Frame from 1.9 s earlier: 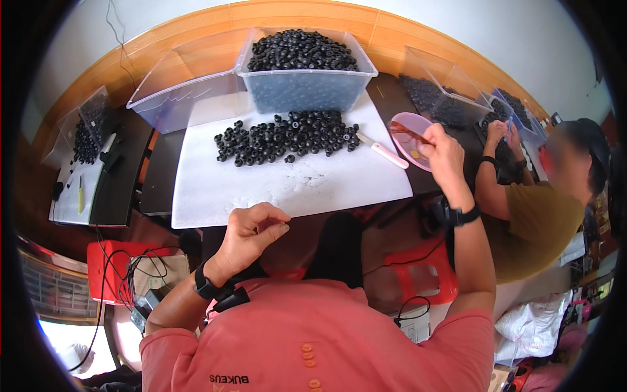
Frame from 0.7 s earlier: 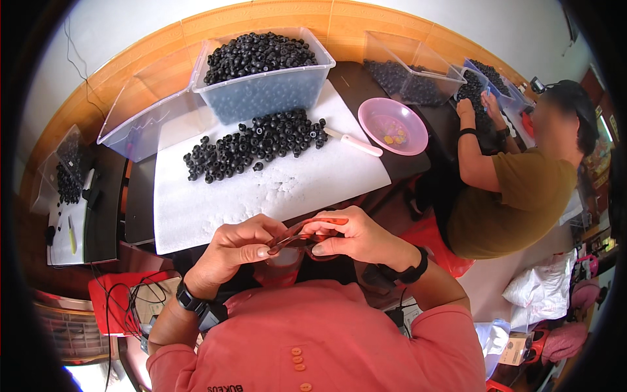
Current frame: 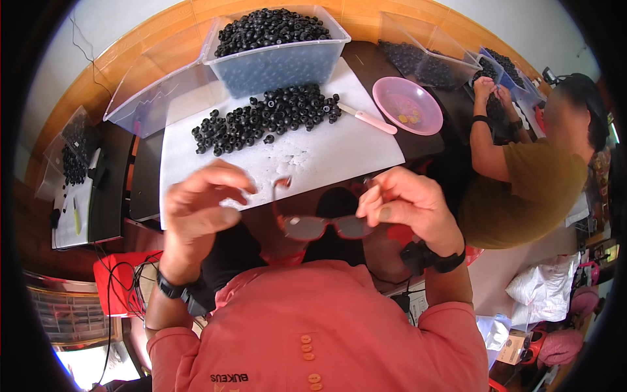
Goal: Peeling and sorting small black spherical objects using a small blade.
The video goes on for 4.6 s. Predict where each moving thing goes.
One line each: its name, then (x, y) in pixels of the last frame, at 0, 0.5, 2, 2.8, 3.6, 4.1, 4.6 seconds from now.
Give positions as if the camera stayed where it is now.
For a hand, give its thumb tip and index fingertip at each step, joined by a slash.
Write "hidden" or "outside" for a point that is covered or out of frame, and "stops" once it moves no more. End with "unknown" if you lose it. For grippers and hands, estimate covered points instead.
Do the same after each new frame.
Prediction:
red-framed eyeglasses: (326, 224) (325, 185) (289, 223) (291, 262) (334, 279) (378, 324) hidden
left hand: (237, 218)/(246, 193) (200, 351)/(252, 321) (260, 251)/(276, 248) (210, 303)/(234, 309) (145, 271)/(171, 244) (157, 289)/(182, 260) (167, 315)/(192, 287)
right hand: (377, 212)/(371, 197) (356, 198)/(352, 186) (343, 174)/(340, 175) (409, 263)/(411, 239) (407, 302)/(396, 303) (457, 294)/(449, 294) (504, 252)/(500, 252)

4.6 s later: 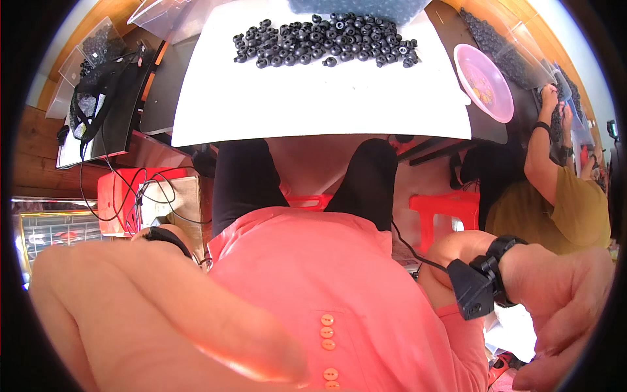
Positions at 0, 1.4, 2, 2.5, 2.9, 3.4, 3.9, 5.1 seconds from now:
pink plastic bowl: (483, 82) (439, 59) (197, 90) (196, 70) stops
small knife with pale pink handle: (461, 83) (461, 83) (461, 83) (461, 83) (461, 83) (461, 83) (461, 83) (428, 74)
left hand: (150, 267)/(188, 233) (225, 135)/(231, 123) (191, 131)/(155, 102) (159, 110)/(156, 92) (280, 212)/(298, 171) (279, 200)/(286, 187) (328, 195)/(330, 192) (254, 161)/(253, 143)
right hand: (540, 269)/(538, 268) (465, 120)/(466, 108) (227, 119)/(218, 112) (472, 145)/(475, 139) (456, 215)/(457, 214) (448, 218)/(446, 217) (380, 172)/(384, 158) (431, 92)/(432, 80)

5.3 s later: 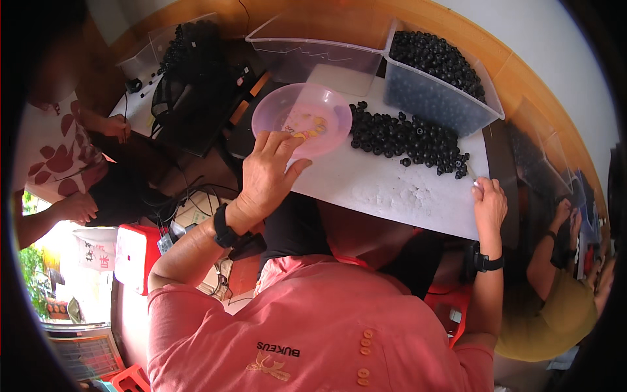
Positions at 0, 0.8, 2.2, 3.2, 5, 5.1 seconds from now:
small knife with pale pink handle: (475, 182) (474, 209) (457, 182) (492, 152) (482, 190) (486, 192)
left hand: (304, 162)/(302, 146) (339, 179)/(344, 162) (407, 180)/(409, 179) (459, 249)/(464, 212) (445, 260)/(449, 239) (444, 261)/(450, 242)
right hand: (477, 191)/(480, 183) (476, 208)/(480, 194) (435, 183)/(438, 169) (495, 129)/(493, 131) (491, 170)/(484, 172) (492, 170)/(486, 173)

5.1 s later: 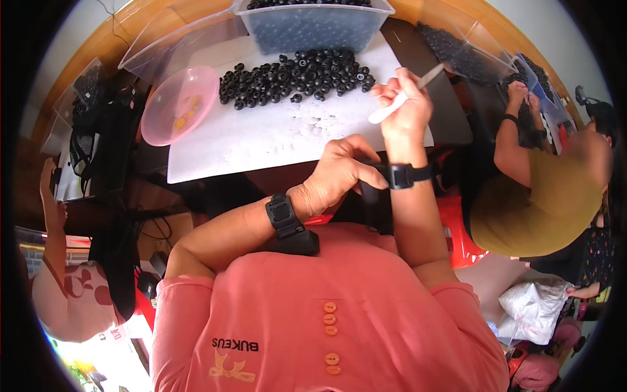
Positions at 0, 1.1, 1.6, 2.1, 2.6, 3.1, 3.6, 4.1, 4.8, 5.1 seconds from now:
small knife with pale pink handle: (406, 94) (291, 137) (310, 155) (320, 149) (322, 176) (302, 182) (302, 171) (344, 106) (373, 64) (385, 61)
left hand: (384, 184)/(383, 160) (260, 25)/(265, 19) (266, 21)/(265, 17) (446, 247)/(449, 248) (440, 256)/(438, 252) (441, 249)/(440, 247) (422, 215)/(425, 208) (386, 172)/(394, 163) (303, 124)/(302, 119) (307, 124)/(308, 121)
right hand: (402, 69)/(396, 74) (248, 185)/(254, 144) (288, 149)/(277, 135) (288, 203)/(279, 186) (284, 218)/(267, 198) (270, 213)/(256, 187) (286, 208)/(277, 200) (306, 164)/(298, 157) (366, 75)/(372, 73) (368, 77)/(373, 75)

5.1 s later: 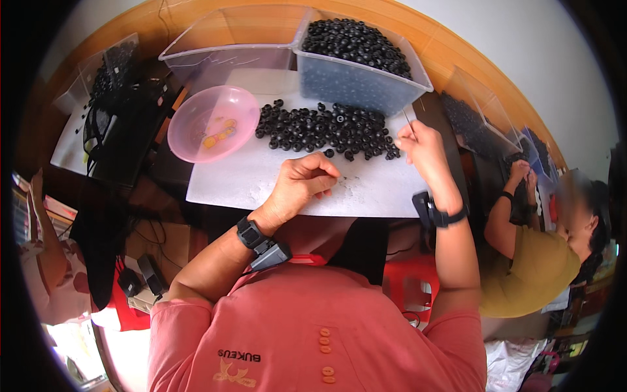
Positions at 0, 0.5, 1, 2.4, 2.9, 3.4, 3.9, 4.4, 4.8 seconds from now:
small knife with pale pink handle: (411, 132) hidden hidden (349, 148) (350, 156) (338, 157) (334, 154) (348, 152) (354, 158)
small black bead: (397, 143) hidden hidden (338, 156) (329, 156) stops
left hand: (334, 179)/(335, 176) (346, 171)/(344, 172) (343, 167)/(342, 177) (333, 157)/(338, 158) (326, 156)/(334, 155) (322, 155)/(329, 157) (320, 154)/(326, 155) (322, 152)/(332, 151) (320, 154)/(328, 150)
right hand: (394, 144)/(398, 143) (342, 173)/(345, 155) (339, 174)/(346, 163) (345, 154)/(348, 151) (347, 153)/(350, 164) (338, 156)/(339, 167) (332, 158)/(334, 168) (338, 159)/(351, 168) (341, 162)/(350, 168)

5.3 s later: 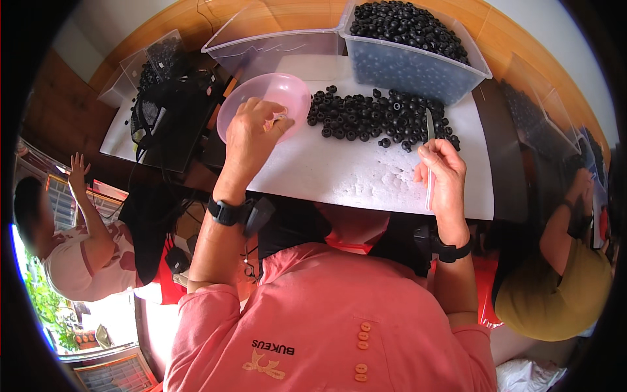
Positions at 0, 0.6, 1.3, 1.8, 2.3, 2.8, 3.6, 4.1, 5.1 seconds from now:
small knife with pale pink handle: (431, 152) (385, 133) (395, 155) (407, 154) (390, 152) (384, 156) (420, 154) (432, 169) (494, 88)
small black bead: (385, 143) (386, 149) (397, 171) (382, 162) (380, 163) (377, 163) (296, 105) (293, 112) (287, 127)
left hand: (284, 124)/(281, 115) (282, 144)/(278, 138) (390, 165)/(389, 168) (375, 156)/(381, 160) (373, 157)/(377, 160) (371, 157)/(375, 161) (296, 108)/(299, 102) (314, 116)/(307, 108) (443, 224)/(443, 205)
right hand: (421, 147)/(427, 157) (386, 156)/(395, 145) (392, 175)/(402, 166) (398, 169)/(405, 164) (390, 157)/(391, 168) (388, 160)/(390, 171) (423, 150)/(412, 161) (442, 135)/(427, 145) (498, 89)/(482, 93)

